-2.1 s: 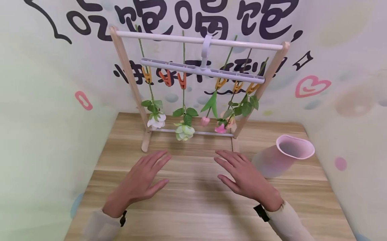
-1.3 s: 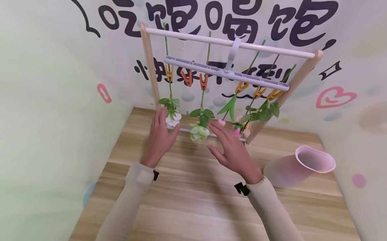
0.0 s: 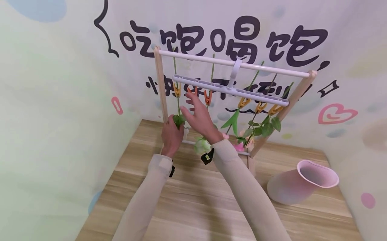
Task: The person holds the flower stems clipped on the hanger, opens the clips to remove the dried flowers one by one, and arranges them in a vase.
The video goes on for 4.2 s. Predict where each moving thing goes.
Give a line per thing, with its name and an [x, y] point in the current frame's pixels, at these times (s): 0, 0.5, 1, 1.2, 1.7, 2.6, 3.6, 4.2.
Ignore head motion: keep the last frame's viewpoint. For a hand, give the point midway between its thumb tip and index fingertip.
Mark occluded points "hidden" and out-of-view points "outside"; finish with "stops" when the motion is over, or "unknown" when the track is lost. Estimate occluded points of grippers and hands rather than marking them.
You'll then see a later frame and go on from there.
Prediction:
white rose with leafy stem: [180, 121] [180, 123] [180, 125] [179, 127] [179, 129] [177, 150] [181, 175] [182, 183]
left hand: [178, 119] [179, 124] [179, 127] [179, 128] [179, 130] [177, 152] [177, 175] [179, 181]
right hand: [183, 99] [180, 93] [176, 93] [176, 92] [176, 96] [173, 95] [178, 100] [198, 149]

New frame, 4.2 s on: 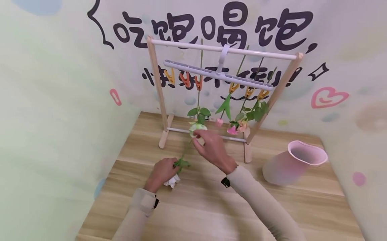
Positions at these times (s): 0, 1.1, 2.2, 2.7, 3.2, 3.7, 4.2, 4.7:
white rose with leafy stem: [178, 168] [190, 174] [198, 170] [211, 154] [228, 124] [273, 79] [308, 70] [314, 98]
pale green rose with leafy stem: [198, 120] [198, 120] [198, 120] [198, 120] [198, 120] [198, 120] [205, 119] [207, 121]
left hand: [177, 168] [186, 173] [187, 145] [183, 127] [191, 116] [191, 113] [193, 114] [197, 120]
right hand: [192, 136] [200, 164] [215, 169] [226, 160] [239, 140] [268, 105] [294, 94] [300, 117]

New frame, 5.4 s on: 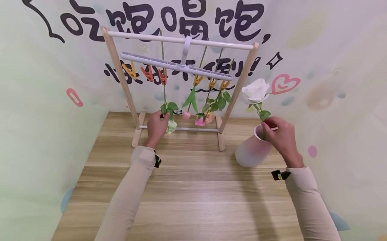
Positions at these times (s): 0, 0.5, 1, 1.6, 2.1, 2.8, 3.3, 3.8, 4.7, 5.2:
white rose with leafy stem: [259, 102] [260, 112] [265, 118] stops
pale green rose with leafy stem: [169, 114] [169, 113] [170, 114] [169, 114] [168, 116] [169, 116] [167, 117] [166, 119] [160, 143] [158, 154]
left hand: [167, 115] [168, 115] [168, 115] [168, 116] [167, 117] [168, 120] [168, 121] [168, 123] [160, 146] [157, 154]
right hand: [263, 123] [263, 132] [269, 132] [248, 115] [206, 93] [166, 81] [162, 78] [163, 79] [163, 78] [171, 95]

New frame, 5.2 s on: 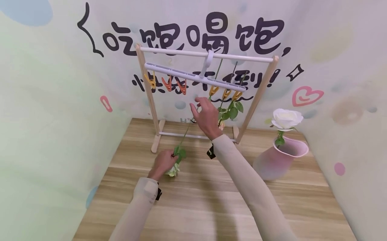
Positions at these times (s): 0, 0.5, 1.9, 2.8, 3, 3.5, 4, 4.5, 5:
pale green rose with leafy stem: [178, 157] [178, 166] [182, 164] [190, 155] [194, 148] [209, 125] [244, 88] [276, 66] [285, 76]
left hand: [176, 159] [175, 168] [177, 165] [181, 143] [181, 138] [184, 133] [191, 128] [198, 122] [202, 120]
right hand: [191, 103] [187, 147] [192, 162] [204, 158] [210, 154] [226, 140] [257, 112] [281, 94] [289, 101]

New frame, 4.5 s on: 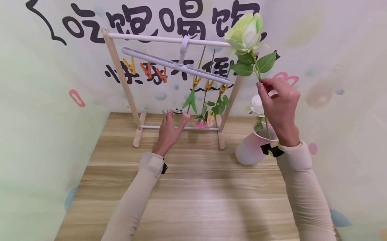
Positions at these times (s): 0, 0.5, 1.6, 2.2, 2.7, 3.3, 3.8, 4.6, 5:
pale green rose with leafy stem: [251, 52] [260, 63] [257, 100] [259, 112] [266, 123] stops
left hand: [179, 114] [183, 112] [189, 104] [191, 102] [191, 104] [191, 107] stops
right hand: [258, 82] [265, 89] [261, 121] [260, 130] [267, 136] [287, 122] [230, 106] [194, 87] [193, 83]

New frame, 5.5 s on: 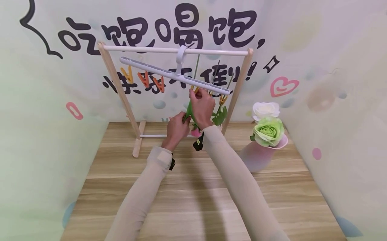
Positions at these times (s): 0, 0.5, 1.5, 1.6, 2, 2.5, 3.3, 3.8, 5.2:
pink tulip with long green leaves: [189, 111] [187, 111] [175, 140] [173, 143] [170, 151] [165, 156] [167, 162] [171, 164] [209, 130]
left hand: [189, 117] [185, 118] [172, 148] [171, 150] [168, 158] [161, 162] [162, 165] [167, 166] [180, 131]
right hand: [191, 91] [190, 92] [194, 90] [194, 90] [194, 95] [175, 136] [172, 158] [177, 162] [217, 141]

